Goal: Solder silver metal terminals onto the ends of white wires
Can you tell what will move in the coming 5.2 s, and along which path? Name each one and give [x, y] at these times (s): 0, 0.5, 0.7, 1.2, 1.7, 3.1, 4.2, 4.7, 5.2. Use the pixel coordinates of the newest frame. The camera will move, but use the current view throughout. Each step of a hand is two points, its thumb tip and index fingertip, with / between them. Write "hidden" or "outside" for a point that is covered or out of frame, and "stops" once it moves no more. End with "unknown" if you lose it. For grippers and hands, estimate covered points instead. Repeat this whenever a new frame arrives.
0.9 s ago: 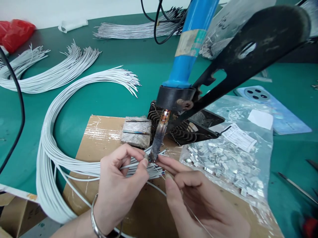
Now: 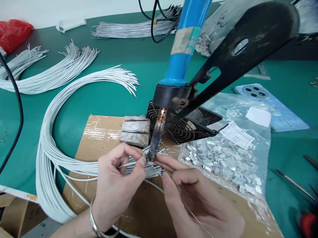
thin solder wire: [192, 214] [191, 213] [191, 213] [191, 214] [190, 213] [189, 214] [188, 212] stops
right hand: [163, 172]/[165, 190] [161, 171]/[166, 188] [161, 171]/[165, 188] [161, 171]/[164, 188] [160, 172]/[163, 186] [159, 173]/[163, 186] [159, 171]/[162, 182] stops

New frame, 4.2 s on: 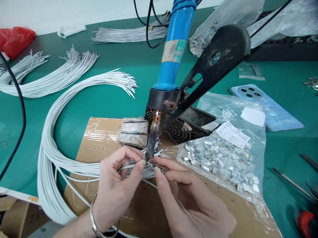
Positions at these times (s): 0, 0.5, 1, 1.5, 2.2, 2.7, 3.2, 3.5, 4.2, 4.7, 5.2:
thin solder wire: [184, 209] [183, 207] [182, 207] [181, 206] [181, 206] [183, 209] [208, 227] outside outside [183, 232] [180, 237]
white wire: [127, 167] [127, 167] [127, 167] [127, 167] [126, 167] [124, 180] outside stops
silver metal terminal: [149, 161] [149, 162] [149, 162] [148, 162] [148, 162] [148, 174] outside outside outside hidden hidden
white wire: hidden hidden hidden hidden hidden hidden hidden [94, 178] [126, 197] [123, 194] [124, 198]
silver metal terminal: hidden hidden hidden hidden hidden hidden [187, 182] [187, 182] [165, 189] [145, 195] [144, 199]
left hand: [145, 159]/[143, 167] [144, 159]/[143, 168] [144, 160]/[144, 168] [144, 160]/[144, 166] [144, 160]/[143, 167] [143, 172]/[140, 181] [107, 193]/[112, 185] [96, 181]/[102, 179] [148, 196]/[144, 205] [143, 192]/[140, 204] [144, 193]/[136, 202]
right hand: [156, 170]/[159, 181] [156, 172]/[159, 182] [155, 171]/[158, 180] [156, 170]/[158, 179] [156, 171]/[158, 183] [188, 177]/[191, 180] [245, 199]/[209, 182] [226, 193]/[205, 187] [183, 195]/[186, 197] [150, 202]/[145, 194] [145, 201]/[141, 192]

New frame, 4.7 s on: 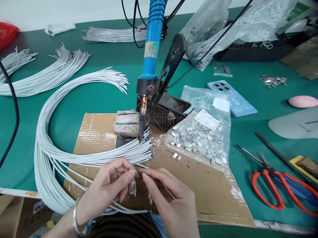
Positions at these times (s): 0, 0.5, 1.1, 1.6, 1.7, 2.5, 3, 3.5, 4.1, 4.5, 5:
thin solder wire: [169, 192] [166, 195] [168, 197] [165, 191] [162, 196] [166, 199] [168, 196] [174, 188] [172, 197] [175, 191] [175, 191]
white wire: [121, 173] [122, 175] [121, 180] [123, 181] [122, 180] [122, 180] [124, 179] [121, 178] [124, 178] [125, 178] [126, 177]
silver metal terminal: [139, 171] [138, 173] [138, 180] [139, 174] [138, 174] [137, 172] [139, 172] [147, 170] [141, 170] stops
left hand: [137, 169]/[135, 180] [138, 169]/[132, 179] [136, 176]/[129, 188] [135, 171]/[134, 183] [135, 170]/[133, 180] [138, 166]/[134, 177] [139, 168]/[135, 178] [138, 165]/[131, 177] [139, 171]/[136, 177] [142, 173]/[137, 176] [142, 173]/[139, 176]
right hand: [143, 176]/[139, 171] [139, 175]/[135, 168] [139, 180]/[135, 181] [140, 175]/[134, 180] [139, 178]/[133, 179] [139, 176]/[135, 177] [140, 172]/[135, 177] [148, 169]/[146, 174] [147, 171]/[143, 165] [146, 168]/[142, 164] [147, 167]/[142, 165]

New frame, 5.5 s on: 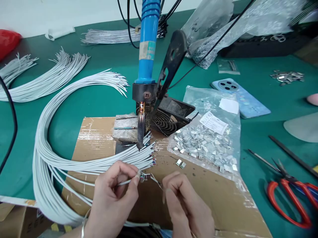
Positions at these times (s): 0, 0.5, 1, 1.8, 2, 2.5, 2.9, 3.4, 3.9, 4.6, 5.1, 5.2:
thin solder wire: [158, 184] [150, 182] [149, 179] [180, 196] [180, 195] [181, 193] [179, 189] [178, 188] [178, 188] stops
white wire: [124, 182] [124, 178] [124, 176] [122, 163] [122, 163] [122, 160] [122, 159] stops
silver metal terminal: [144, 177] [143, 170] [143, 166] [140, 154] [140, 154] [140, 152] stops
left hand: [139, 177]/[136, 181] [136, 174]/[136, 177] [136, 172]/[136, 174] [136, 157]/[133, 161] [135, 157]/[133, 161] [135, 155]/[133, 159] [136, 153]/[133, 156] [136, 152]/[133, 155] [135, 153]/[133, 156] [134, 151]/[133, 155] [136, 152]/[134, 155] [137, 153]/[134, 156]
right hand: [166, 182]/[168, 201] [158, 183]/[159, 199] [156, 180]/[158, 194] [153, 163]/[155, 177] [153, 162]/[154, 177] [152, 162]/[155, 174] [154, 161]/[156, 173] [153, 160]/[155, 172] stops

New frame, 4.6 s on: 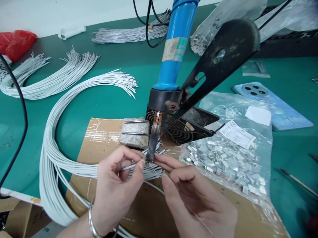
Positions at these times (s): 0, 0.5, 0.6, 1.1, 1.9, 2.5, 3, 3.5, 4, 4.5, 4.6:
right hand: [163, 172]/[167, 191] [163, 173]/[165, 190] [163, 173]/[166, 190] [162, 172]/[165, 190] [161, 172]/[165, 188] [162, 172]/[165, 187] [162, 172]/[166, 188] [160, 172]/[163, 186] stops

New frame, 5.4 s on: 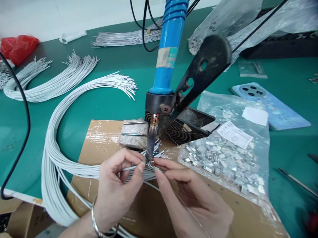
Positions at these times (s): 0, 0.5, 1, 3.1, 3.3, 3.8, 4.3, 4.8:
thin solder wire: [188, 209] [188, 211] [185, 208] hidden hidden outside outside outside
white wire: [128, 169] [128, 169] [128, 169] outside outside outside outside hidden
silver metal terminal: [149, 163] [149, 163] [149, 163] outside outside outside outside hidden
silver metal terminal: hidden hidden hidden [195, 186] [194, 185] [193, 191] [191, 198] [189, 206]
white wire: hidden hidden hidden hidden hidden [99, 188] [101, 196] [141, 232]
curved bundle of white wires: [51, 139] [51, 139] [51, 139] [51, 139] [48, 142] [49, 143] [42, 150] [41, 150]
right hand: [157, 170]/[160, 183] [157, 171]/[160, 185] [155, 172]/[158, 181] [262, 212]/[215, 195] [257, 208]/[214, 195] [197, 185]/[196, 182] unknown

